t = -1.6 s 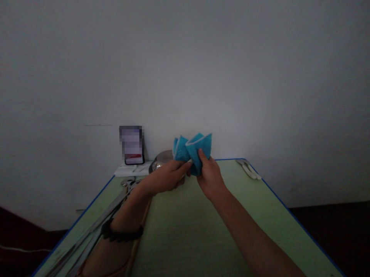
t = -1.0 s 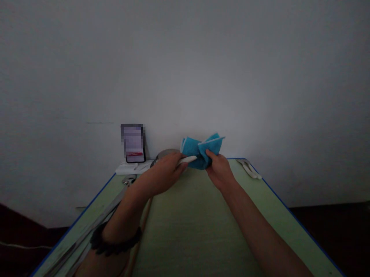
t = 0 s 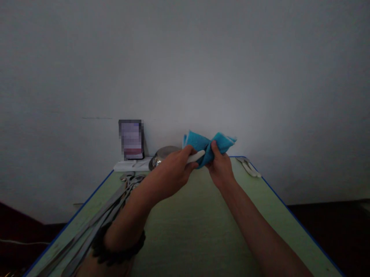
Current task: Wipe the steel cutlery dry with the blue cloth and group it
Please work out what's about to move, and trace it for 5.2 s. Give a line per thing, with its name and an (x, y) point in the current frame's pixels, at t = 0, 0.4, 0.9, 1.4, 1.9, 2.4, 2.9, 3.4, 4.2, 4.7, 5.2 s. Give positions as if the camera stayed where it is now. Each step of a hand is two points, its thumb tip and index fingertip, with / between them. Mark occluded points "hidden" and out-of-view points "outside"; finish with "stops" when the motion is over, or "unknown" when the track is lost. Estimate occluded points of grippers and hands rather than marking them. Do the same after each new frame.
blue cloth: (207, 148) (206, 146) (205, 145) (199, 145) (197, 158) (191, 166) (205, 154) (191, 181) (198, 186) (210, 184) (219, 186)
white-handled fork: (201, 154) (203, 153) (186, 137) (198, 153) (192, 150) (186, 164) (186, 159) (185, 155) (184, 153) (188, 156) (182, 151)
left hand: (197, 164)/(199, 156) (199, 165)/(196, 168) (179, 149)/(177, 159) (198, 167)/(191, 173) (173, 137)/(170, 144) (173, 138)/(174, 149) (174, 141)/(175, 150) (186, 146)/(182, 156) (187, 145)/(180, 163) (185, 140)/(181, 158) (173, 135)/(175, 149)
right hand: (212, 142)/(210, 146) (213, 142)/(210, 143) (219, 139)/(207, 136) (204, 143)/(200, 145) (200, 152)/(201, 159) (197, 158)/(194, 165) (210, 149)/(202, 152) (184, 158)/(185, 169) (187, 162)/(193, 175) (198, 165)/(200, 175) (203, 166)/(203, 173)

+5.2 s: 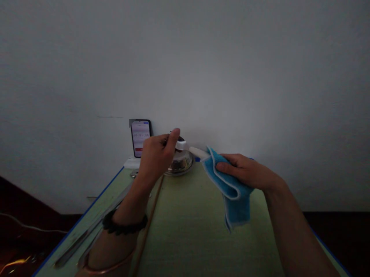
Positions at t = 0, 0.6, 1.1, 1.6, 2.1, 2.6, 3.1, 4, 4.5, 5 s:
blue cloth: (229, 186) (213, 176) (219, 181) (217, 186) (204, 167) (214, 159) (194, 174) (222, 180) (225, 182) (214, 183)
white-handled fork: (190, 149) (183, 140) (198, 149) (194, 151) (178, 143) (172, 152) (175, 141) (193, 159) (196, 161) (191, 153)
left hand: (183, 133)/(183, 148) (172, 124)/(180, 134) (202, 154)/(201, 150) (201, 155)/(199, 153) (183, 145)/(182, 147) (172, 132)/(181, 135) (177, 134)/(182, 148) (194, 152)/(195, 155) (197, 155)/(198, 158) (193, 145)/(190, 153)
right hand: (212, 165)/(211, 173) (210, 154)/(207, 165) (213, 149)/(208, 166) (207, 156)/(200, 171) (213, 155)/(207, 150) (220, 146)/(219, 143) (205, 150)/(194, 164) (211, 164)/(214, 174) (211, 168)/(211, 176) (203, 161)/(204, 170)

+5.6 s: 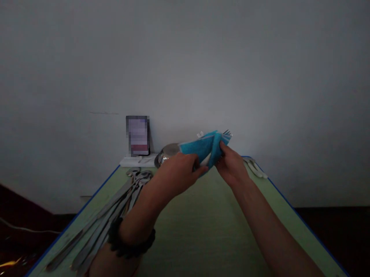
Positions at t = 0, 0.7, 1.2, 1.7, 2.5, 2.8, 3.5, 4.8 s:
blue cloth: (206, 148) (205, 151) (219, 152) (211, 144) (214, 147) (208, 146) (200, 180) (208, 180)
white-handled fork: (209, 156) (205, 156) (210, 154) (205, 153) (212, 157) (207, 155) (196, 150) (241, 167)
left hand: (207, 168)/(195, 173) (209, 162)/(200, 172) (211, 159)/(203, 172) (209, 159)/(202, 170) (215, 160)/(204, 178) (211, 158)/(200, 175) (197, 157)/(190, 168) (217, 200)/(213, 198)
right hand: (219, 140)/(216, 142) (212, 144)/(212, 145) (237, 135)/(228, 136) (221, 137)/(217, 133) (219, 141)/(214, 148) (215, 144)/(211, 148) (201, 169)/(201, 170) (238, 169)/(240, 168)

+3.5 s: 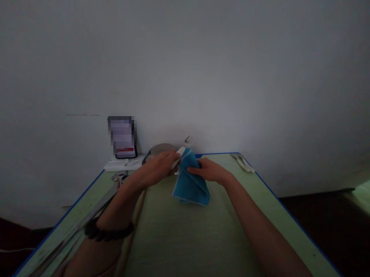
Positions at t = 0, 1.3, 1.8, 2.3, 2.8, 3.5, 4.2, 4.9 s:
blue cloth: (191, 180) (200, 178) (201, 176) (201, 177) (194, 177) stops
white-handled fork: (182, 150) (230, 164) (232, 159) (230, 159) (237, 165) stops
left hand: (183, 157)/(178, 169) (206, 198)/(203, 197) (205, 196)/(202, 195) (204, 193)/(203, 191) (149, 174)/(144, 182) (125, 200)/(119, 199) (117, 196)/(116, 202) (119, 194)/(121, 194)
right hand: (190, 169)/(189, 169) (228, 166)/(230, 165) (231, 160)/(234, 161) (226, 159)/(229, 159) (182, 192)/(185, 194) (169, 197)/(173, 198) stops

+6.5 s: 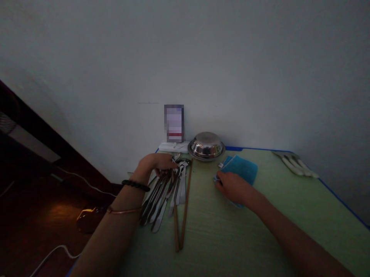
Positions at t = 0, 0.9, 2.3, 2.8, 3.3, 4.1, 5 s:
blue cloth: (239, 172) (257, 138) (237, 149) (243, 175) (262, 133) (247, 161) (242, 174)
long steel spoon: (164, 177) (204, 144) (228, 138) (236, 156) (244, 136) (237, 139) (230, 148)
left hand: (178, 169)/(169, 175) (208, 146)/(200, 155) (236, 144)/(229, 152) (239, 159)/(226, 165) (253, 139)/(250, 141) (237, 136)/(225, 138) (232, 149)/(221, 156)
right hand: (217, 181)/(218, 184) (288, 120)/(286, 127) (251, 141)/(246, 134) (256, 167)/(247, 167) (294, 124)/(273, 134) (261, 152)/(253, 145) (249, 158)/(251, 164)

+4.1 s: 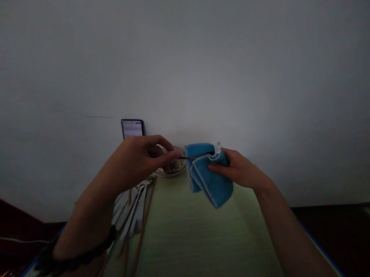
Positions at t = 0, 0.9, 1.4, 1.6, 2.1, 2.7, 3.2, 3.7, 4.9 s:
blue cloth: (209, 172) (205, 186) (204, 163) (213, 189) (216, 166) (218, 174) (211, 157) (215, 195) (212, 200)
long steel spoon: (184, 158) (179, 167) (182, 156) (186, 167) (188, 160) (190, 161) (188, 156) (186, 172) (189, 183)
left hand: (183, 156)/(176, 157) (179, 169)/(173, 176) (185, 156)/(181, 165) (189, 169)/(181, 178) (192, 161)/(189, 166) (192, 165)/(192, 171) (192, 155)/(190, 161) (193, 147)/(184, 163) (193, 178)/(189, 188)
right hand: (209, 167)/(204, 161) (201, 173)/(204, 179) (207, 153)/(200, 152) (209, 178)/(204, 174) (217, 149)/(211, 157) (215, 163)/(213, 157) (219, 148)/(211, 147) (207, 185)/(207, 186) (206, 190)/(202, 186)

